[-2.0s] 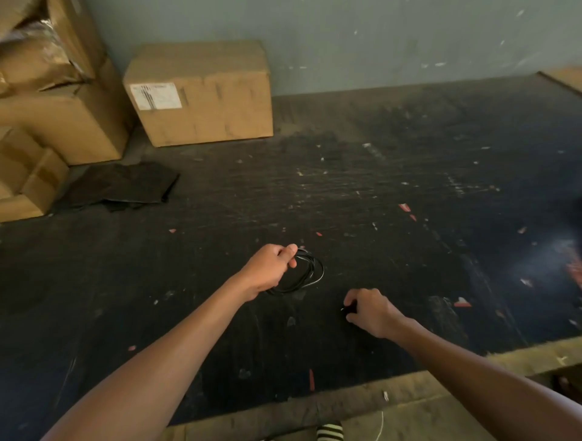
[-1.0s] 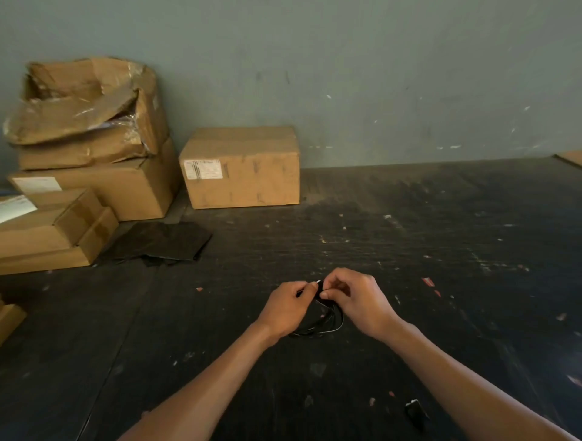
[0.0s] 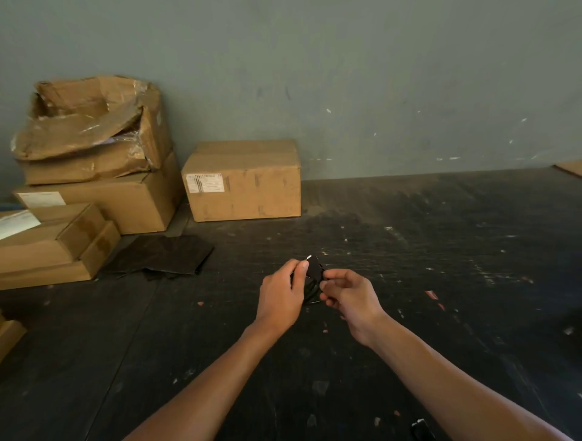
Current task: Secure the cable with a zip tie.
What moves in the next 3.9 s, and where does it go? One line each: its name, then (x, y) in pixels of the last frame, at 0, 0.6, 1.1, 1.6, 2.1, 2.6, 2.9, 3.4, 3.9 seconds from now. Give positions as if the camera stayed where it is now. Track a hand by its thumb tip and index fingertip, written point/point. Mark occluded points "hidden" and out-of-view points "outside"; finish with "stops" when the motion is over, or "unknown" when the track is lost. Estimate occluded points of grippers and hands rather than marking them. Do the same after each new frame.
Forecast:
coiled black cable: (311, 287) (304, 283) (305, 278) (310, 283) (303, 299) (314, 305) (317, 312) (317, 314) (304, 285)
black cable tie strap: (314, 269) (310, 284) (297, 290) (294, 266) (295, 273) (309, 279) (314, 284) (317, 289) (330, 274)
left hand: (305, 263)/(310, 274) (288, 261)/(296, 278) (287, 260)/(286, 267) (296, 272)/(293, 273) (295, 275)/(297, 282) (306, 280)/(310, 286) (309, 286)/(313, 294) (311, 287)/(310, 288) (292, 280)/(298, 273)
right hand: (323, 285)/(322, 274) (321, 281)/(315, 272) (301, 295)/(300, 298) (305, 287)/(296, 282) (310, 287)/(305, 281) (317, 285)/(310, 274) (318, 287)/(315, 280) (320, 285)/(316, 280) (333, 279)/(334, 272)

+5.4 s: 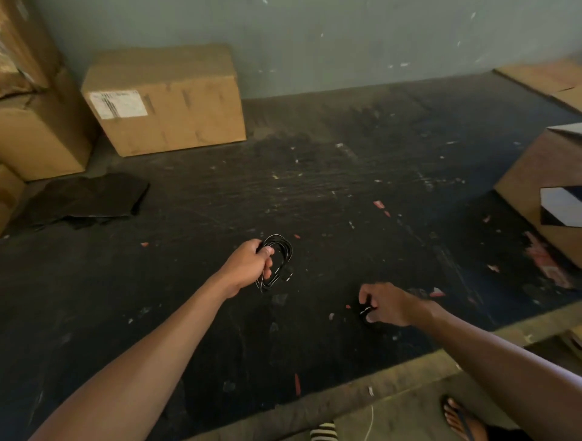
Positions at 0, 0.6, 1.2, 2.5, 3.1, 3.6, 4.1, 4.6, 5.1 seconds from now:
coiled black cable: (275, 260) (284, 268) (272, 251) (255, 238) (256, 232) (266, 231) (265, 226) (269, 233) (254, 254)
black cable tie strap: (286, 274) (299, 279) (290, 260) hidden hidden hidden hidden hidden (266, 256)
black cable tie strap: (366, 311) (291, 252) (262, 233) (248, 221) (249, 221) (256, 228) (245, 209) stops
left hand: (269, 247)/(272, 256) (283, 251)/(289, 258) (268, 231)/(278, 236) (246, 221)/(253, 228) (246, 215)/(253, 223) (259, 222)/(265, 228) (264, 224)/(261, 231) (255, 216)/(257, 217) (252, 218)/(256, 216)
right hand: (367, 317)/(360, 302) (300, 258)/(299, 254) (275, 235)/(267, 230) (272, 220)/(270, 227) (269, 241)/(263, 233) (265, 235)/(269, 228) (267, 227)/(263, 221) (268, 228)/(265, 221) (264, 240)/(254, 226)

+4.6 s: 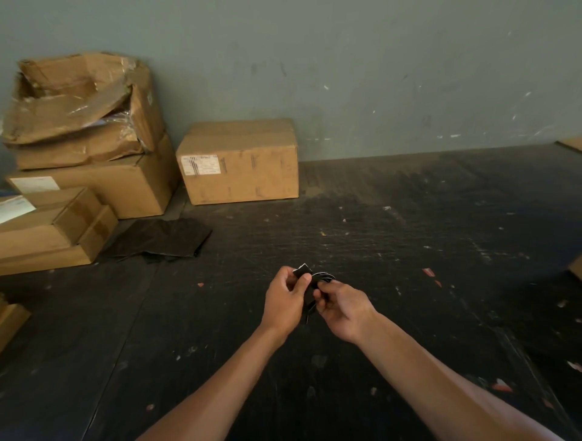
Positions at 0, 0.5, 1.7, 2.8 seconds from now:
coiled black cable: (316, 291) (302, 311) (313, 305) (291, 294)
black cable tie strap: hidden (313, 314) (305, 335) (277, 312)
black cable tie strap: (303, 272) (307, 274) (326, 286) (307, 284)
left hand: (306, 274)/(307, 275) (303, 275)/(307, 274) (297, 280)/(308, 276) (275, 273)/(276, 269)
right hand: (317, 286)/(314, 279) (313, 298)/(304, 283) (333, 282)/(322, 275) (314, 281)/(306, 274)

